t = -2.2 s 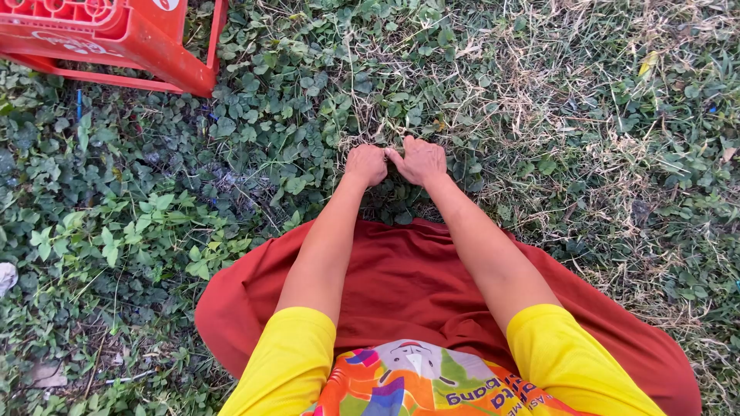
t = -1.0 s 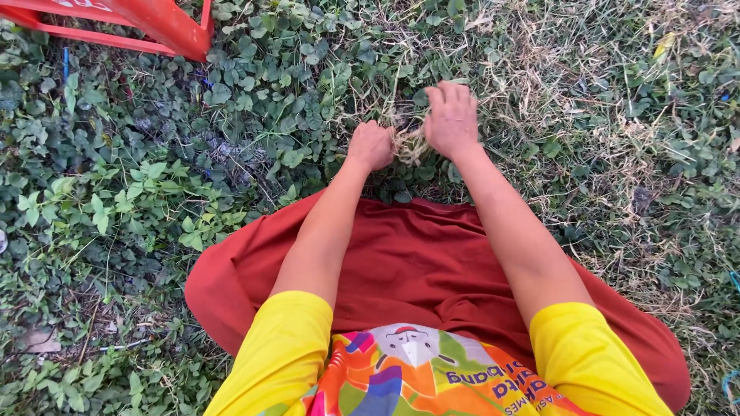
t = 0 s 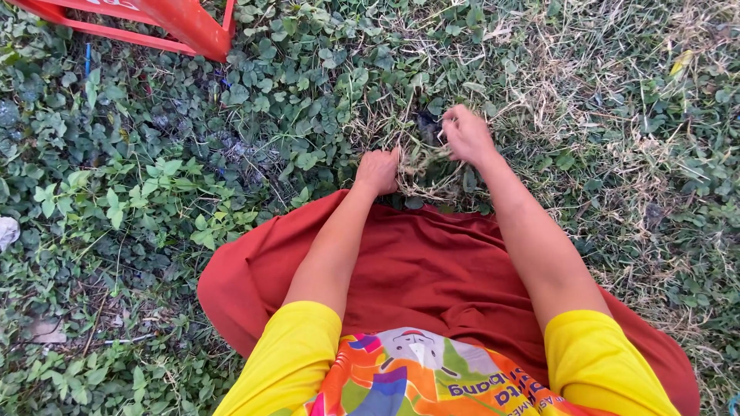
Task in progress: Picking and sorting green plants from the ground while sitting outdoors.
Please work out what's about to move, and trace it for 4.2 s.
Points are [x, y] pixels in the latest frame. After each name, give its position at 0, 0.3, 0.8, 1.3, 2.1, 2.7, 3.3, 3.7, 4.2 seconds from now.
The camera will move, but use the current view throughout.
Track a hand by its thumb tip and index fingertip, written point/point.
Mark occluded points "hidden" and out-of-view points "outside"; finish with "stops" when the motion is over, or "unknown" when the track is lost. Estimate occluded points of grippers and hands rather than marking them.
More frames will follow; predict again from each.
crumpled black plastic scrap: [428, 127] [425, 129] [460, 51] [431, 48] [387, 44] [399, 97] [384, 117] [393, 109] [392, 149]
bunch of dry grass: [419, 162] [418, 167] [431, 128] [407, 102] [409, 118] [420, 96] [419, 124] [407, 110] [420, 146]
left hand: [394, 172]/[392, 157] [395, 179]/[392, 160] [399, 142]/[396, 124] [354, 48]/[348, 44] [373, 61]/[383, 51] [420, 100]/[405, 91] [395, 126]/[388, 97] [407, 113]/[407, 89] [406, 158]/[399, 148]
right hand: [440, 131]/[442, 119] [426, 148]/[435, 135] [467, 45]/[469, 48] unknown

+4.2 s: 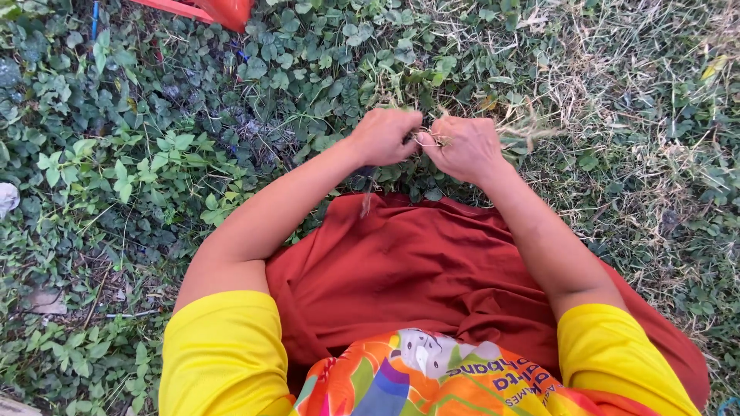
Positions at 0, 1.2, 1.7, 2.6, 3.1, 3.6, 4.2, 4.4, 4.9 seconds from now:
crumpled black plastic scrap: [409, 138] [427, 80] [407, 110] hidden hidden hidden [175, 168] stops
bunch of dry grass: [439, 136] [546, 18] [409, 65] [405, 89] [383, 47] [275, 111] [194, 159] [194, 137] [194, 137]
left hand: [422, 148]/[416, 137] [427, 14]/[427, 18] [415, 44]/[429, 47] [416, 42]/[402, 30] [388, 25]/[379, 18] unknown
right hand: [419, 138]/[440, 141] outside [411, 93]/[428, 44] [395, 94]/[405, 65] [356, 103]/[380, 28] [340, 120]/[363, 43] [315, 161]/[292, 117] [366, 146]/[348, 117] [360, 153]/[363, 150]

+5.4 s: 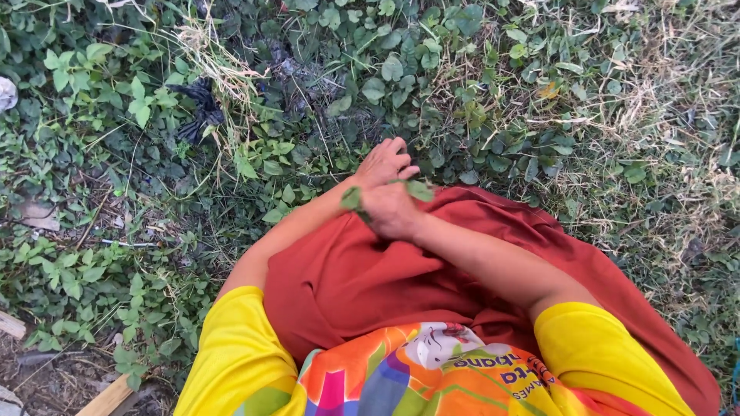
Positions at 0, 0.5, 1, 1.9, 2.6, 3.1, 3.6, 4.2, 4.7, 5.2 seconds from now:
bunch of broad-leaved green plants: hidden [396, 86] [400, 117] [432, 157] [373, 103] [379, 122] [417, 113] [508, 44] [445, 48] [338, 52]
left hand: [413, 174]/[404, 163] [383, 140]/[377, 140] [394, 153]/[387, 155] [383, 142]/[369, 112] [369, 139]/[364, 124] [370, 135]/[370, 140] [407, 131]/[414, 99] [438, 83]/[437, 65] outside/[254, 15] [306, 13]/[295, 23]
right hand: [369, 201]/[367, 196] [396, 122]/[386, 109] [402, 151]/[404, 143] [424, 158]/[430, 153] [381, 131]/[380, 125] [375, 137]/[385, 127] [397, 124]/[408, 141] outside/[591, 8] [491, 27]/[467, 34] [324, 46]/[328, 29]

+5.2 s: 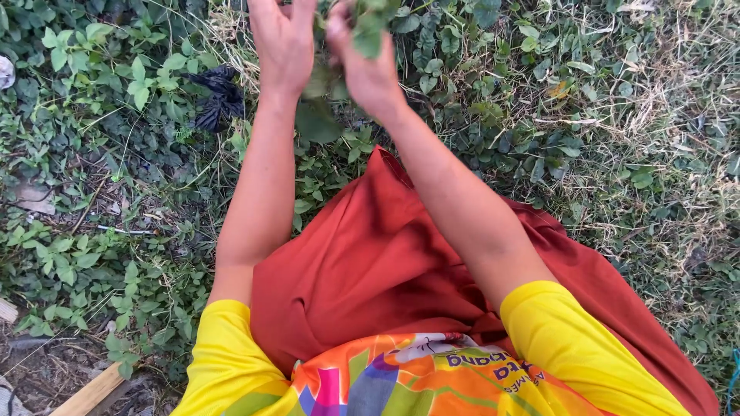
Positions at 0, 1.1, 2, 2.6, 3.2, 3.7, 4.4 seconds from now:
bunch of broad-leaved green plants: [347, 40] [283, 25] [215, 91] [208, 105] stops
left hand: outside/[299, 6] [280, 19]/[275, 14] [220, 74]/[139, 35] [317, 156]/[314, 138] [257, 179]/[241, 168] [331, 130]/[326, 104] [347, 135]/[345, 115]
right hand: [331, 32]/[336, 13] [332, 17]/[316, 16] [351, 112]/[346, 84] [328, 155]/[331, 148] [351, 124]/[335, 104] [337, 123]/[330, 112] [363, 136]/[369, 131]

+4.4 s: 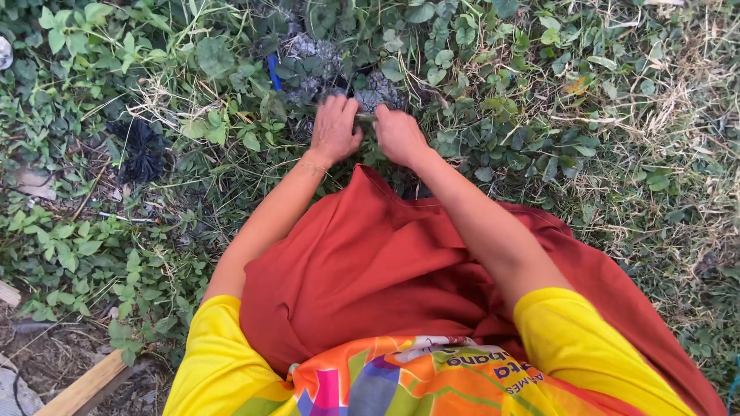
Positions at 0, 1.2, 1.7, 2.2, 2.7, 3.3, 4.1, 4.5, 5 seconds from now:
bunch of thin green weed stems: hidden hidden hidden [401, 144] [412, 170] [465, 71] [456, 113] [406, 133] [404, 165]
left hand: [360, 128]/[358, 108] [360, 112]/[360, 105] [389, 154]/[381, 120] [390, 162]/[385, 153] [403, 176]/[393, 170] [449, 130]/[448, 113] [442, 151]/[431, 146] [408, 119]/[415, 123] [408, 138]/[403, 152]
right hand: [375, 130]/[381, 125] [362, 154]/[372, 147] [391, 127]/[395, 123] [400, 155]/[408, 148] [412, 193]/[430, 178] [468, 40]/[459, 56] [470, 101]/[459, 100] [404, 152]/[410, 117] [403, 147]/[404, 143]

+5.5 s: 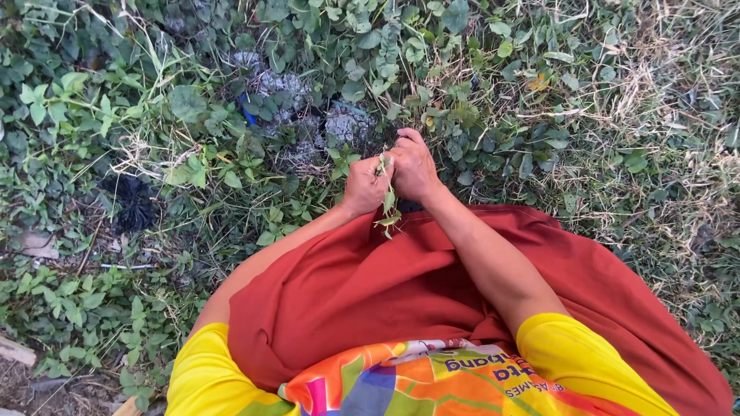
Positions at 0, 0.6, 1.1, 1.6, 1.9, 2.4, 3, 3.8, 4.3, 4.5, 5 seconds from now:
bunch of thin green weed stems: [387, 191] [381, 112] [444, 116] [419, 150] [412, 161] [411, 134] [369, 148] [384, 150] [420, 135] [414, 160] [392, 127]
left hand: [392, 161]/[388, 173] [369, 130]/[362, 145] [390, 114]/[385, 131] [439, 131]/[439, 146] [432, 137]/[441, 155] [401, 116]/[406, 150] [366, 126]/[379, 133] [313, 86]/[308, 56] [419, 153]/[411, 146] [410, 169]/[396, 162] [374, 111]/[387, 128]
right hand: [386, 163]/[390, 167] [394, 125]/[404, 132] [444, 122]/[440, 146] [409, 163]/[416, 170] [401, 171]/[408, 173] [405, 155]/[408, 141] [316, 80]/[315, 32] [398, 156]/[408, 155] [457, 99]/[457, 122] [425, 168]/[438, 189] [496, 40]/[497, 27]

